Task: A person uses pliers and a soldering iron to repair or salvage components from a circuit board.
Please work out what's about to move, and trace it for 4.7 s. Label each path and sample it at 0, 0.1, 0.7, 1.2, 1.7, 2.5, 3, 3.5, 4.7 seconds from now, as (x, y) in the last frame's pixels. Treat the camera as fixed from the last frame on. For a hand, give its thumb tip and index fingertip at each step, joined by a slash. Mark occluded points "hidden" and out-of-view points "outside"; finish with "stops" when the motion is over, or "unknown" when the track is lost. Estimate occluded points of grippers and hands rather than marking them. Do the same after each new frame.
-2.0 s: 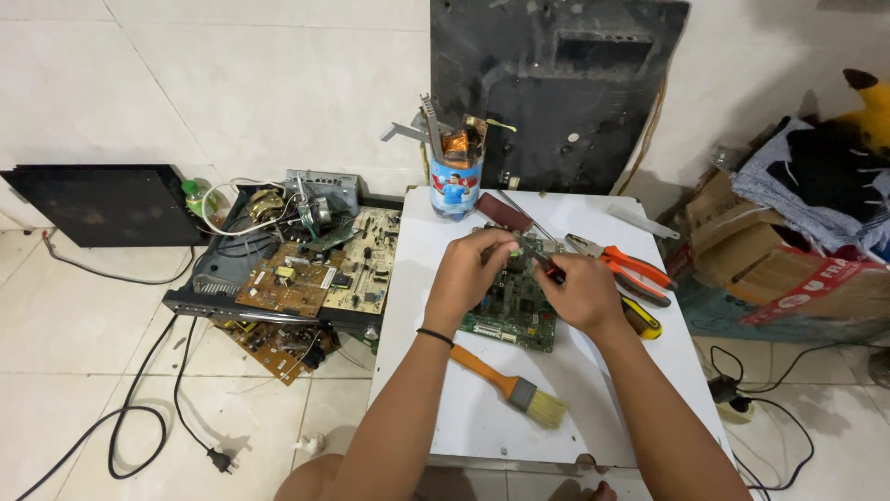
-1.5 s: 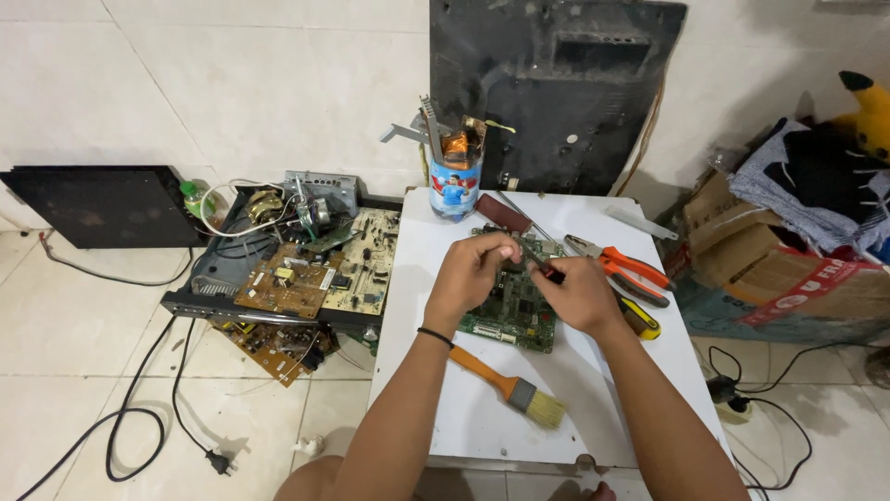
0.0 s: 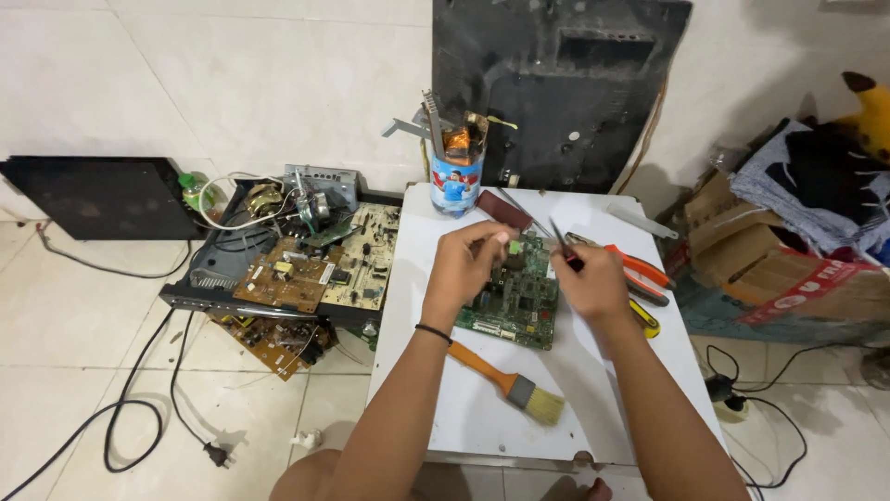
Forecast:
red-handled needle-nose pliers: (569, 256) (560, 259) (557, 263) (563, 262) (563, 262) (562, 263) (558, 265) (542, 294) (541, 268)
left hand: (504, 234)/(514, 240) (505, 235)/(508, 238) (520, 248)/(517, 236) (512, 299)/(510, 280) (511, 288)/(503, 282) (504, 250)/(506, 241) (498, 238)/(501, 233) (479, 236)/(482, 232) (514, 294)/(504, 273)
right hand: (552, 254)/(561, 278) (546, 258)/(563, 278) (546, 262)/(563, 279) (550, 258)/(565, 276) (551, 256)/(568, 275) (548, 260)/(566, 278) (539, 264)/(555, 279) (526, 301)/(542, 305) (536, 277)/(534, 252)

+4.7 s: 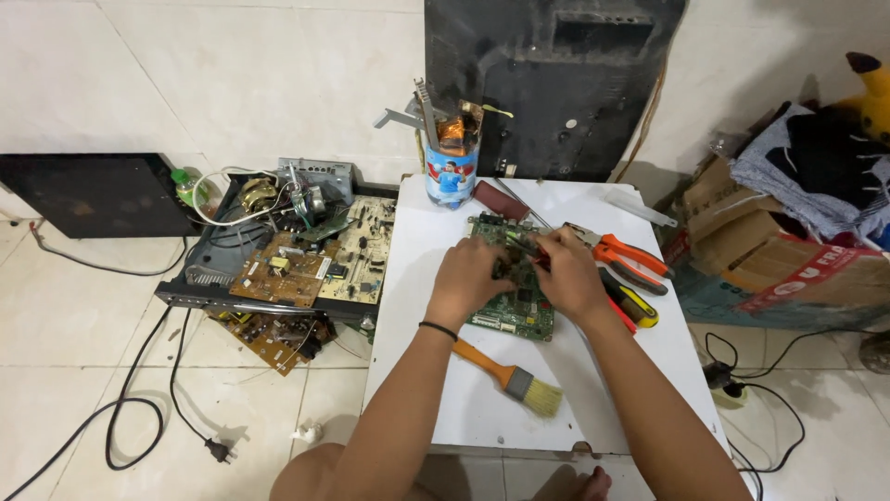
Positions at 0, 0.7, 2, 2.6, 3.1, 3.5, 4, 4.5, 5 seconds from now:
red-handled needle-nose pliers: (538, 256) (536, 258) (542, 247) (534, 245) (546, 234) (555, 212) (539, 238) (525, 242) (531, 249)
left hand: (510, 283)/(500, 262) (507, 283)/(502, 273) (455, 74)/(448, 68) (427, 79)/(432, 73) (449, 182)/(473, 170) (462, 207)/(468, 193) (465, 210)/(467, 202) (486, 215)/(480, 201) (493, 222)/(486, 208)
right hand: (533, 265)/(531, 240) (518, 259)/(528, 261) (534, 235)/(533, 231) (527, 243)/(528, 231) (531, 247)/(543, 230) (539, 213)/(534, 199) (527, 238)/(534, 230) (517, 243)/(527, 240) (517, 245)/(529, 251)

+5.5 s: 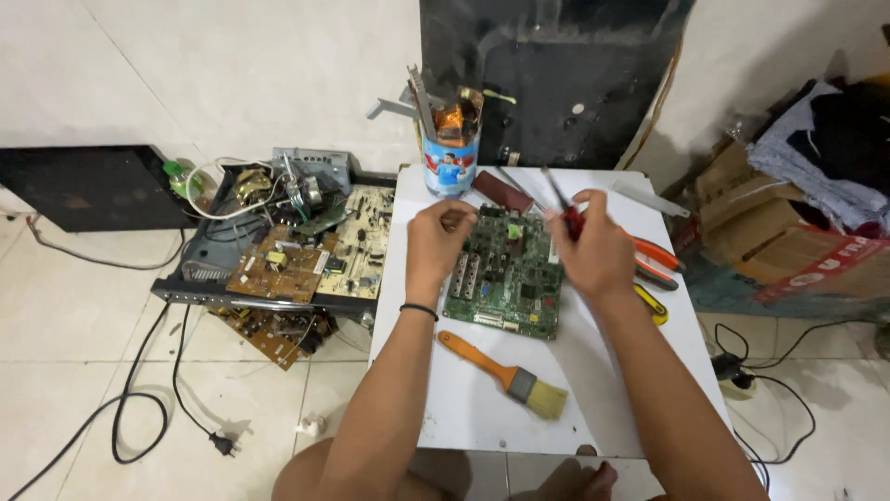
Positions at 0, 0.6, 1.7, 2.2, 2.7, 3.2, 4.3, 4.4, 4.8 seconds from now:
red-handled needle-nose pliers: (573, 220) (582, 224) (542, 239) stops
orange soldering iron: hidden hidden (712, 346) (822, 494) (700, 391) (495, 216) (555, 242) (603, 226) (639, 227)
left hand: (474, 220)/(473, 212) (480, 237)/(471, 226) (266, 269)/(253, 259) (380, 244)/(378, 227) (490, 229)/(495, 230) (493, 239)/(504, 227) (516, 241)/(519, 280) (498, 241)/(500, 271) (472, 246)/(444, 243)
right hand: (556, 222)/(577, 204) (581, 237)/(587, 214) (713, 370)/(705, 368) outside unknown

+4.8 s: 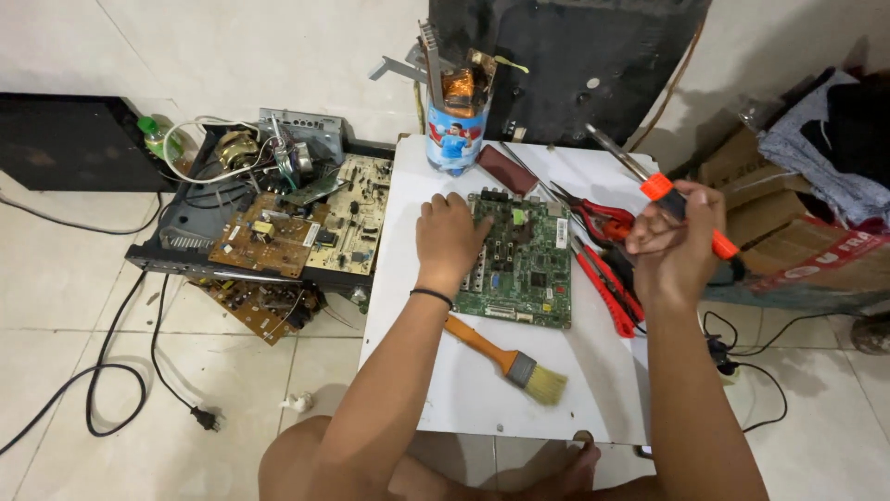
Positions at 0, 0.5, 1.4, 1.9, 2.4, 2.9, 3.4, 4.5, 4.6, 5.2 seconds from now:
green circuit board: (516, 260) (519, 245) (528, 191) (498, 206) (501, 235) (503, 246) (503, 246) (496, 237) (498, 232) (561, 219)
orange soldering iron: (674, 203) (692, 211) (717, 221) (685, 236) (637, 232) (642, 254) (636, 255) (688, 227) (686, 213) (626, 212)
left hand: (487, 217)/(457, 213) (488, 203)/(466, 181) (480, 181)/(467, 162) (454, 174)/(446, 160) (465, 189)/(452, 167) (467, 185)/(472, 181) (468, 188)/(473, 180) (452, 181)/(456, 171) (449, 179)/(451, 168) (520, 230)/(508, 207)
right hand: (700, 195)/(686, 188) (713, 200)/(698, 206) (737, 207)/(717, 218) (707, 213)/(699, 223) (660, 206)/(641, 221) (663, 236)/(659, 244) (655, 237)/(655, 248) (726, 214)/(695, 214) (707, 206)/(699, 196) (575, 225)/(595, 206)

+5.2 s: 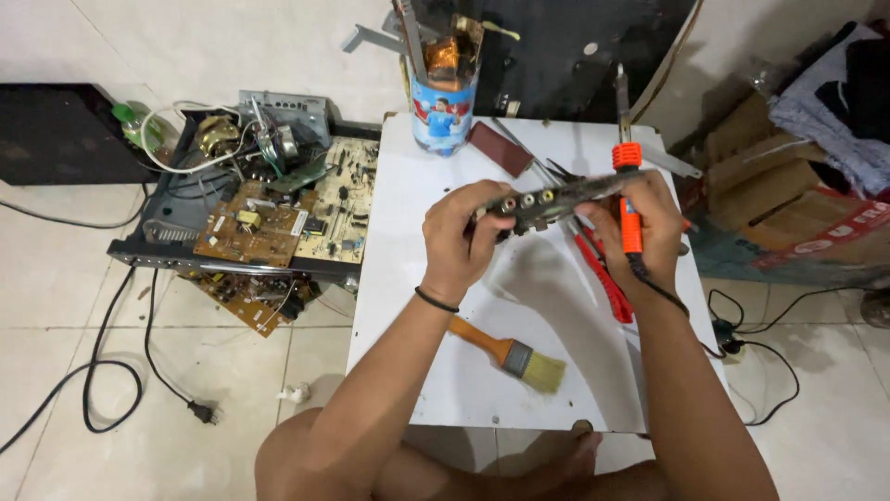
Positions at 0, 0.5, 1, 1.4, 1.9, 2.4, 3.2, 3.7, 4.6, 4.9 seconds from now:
green circuit board: (556, 199) (539, 198) (525, 193) (502, 193) (500, 197) (504, 199) (505, 201) (507, 201) (517, 199) (519, 200)
orange soldering iron: (629, 188) (648, 189) (624, 187) (682, 190) (684, 199) (649, 215) (652, 212) (656, 219) (609, 257) (608, 256)
left hand: (513, 212)/(501, 187) (419, 152)/(448, 106) (462, 164)/(457, 136) (452, 157)/(450, 133) (454, 161)/(450, 138) (460, 158)/(452, 139) (461, 160)/(452, 141) (460, 159)/(452, 139) (468, 157)/(462, 145) (468, 156)/(463, 143)
right hand: (574, 204)/(596, 183) (605, 194)/(621, 186) (596, 202)/(601, 195) (714, 197)/(701, 163) (712, 181)/(703, 187) (670, 201)/(667, 209) (653, 192)/(641, 190) (652, 198)/(655, 204) (590, 230)/(588, 230) (591, 230)/(589, 229)

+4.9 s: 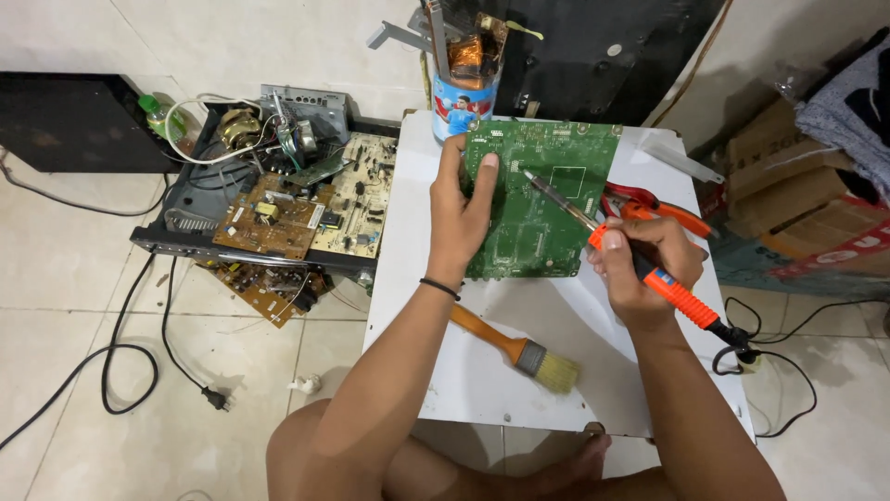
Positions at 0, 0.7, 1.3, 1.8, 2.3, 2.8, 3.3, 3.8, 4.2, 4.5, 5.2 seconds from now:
left hand: (490, 153)/(485, 140) (491, 152)/(489, 138) (492, 155)/(491, 141) (491, 154)/(492, 140) (490, 153)/(491, 141) (491, 154)/(491, 141) (491, 153)/(492, 141) (489, 155)/(490, 139) (490, 154)/(491, 140) (487, 155)/(491, 140) (467, 164)/(486, 135)

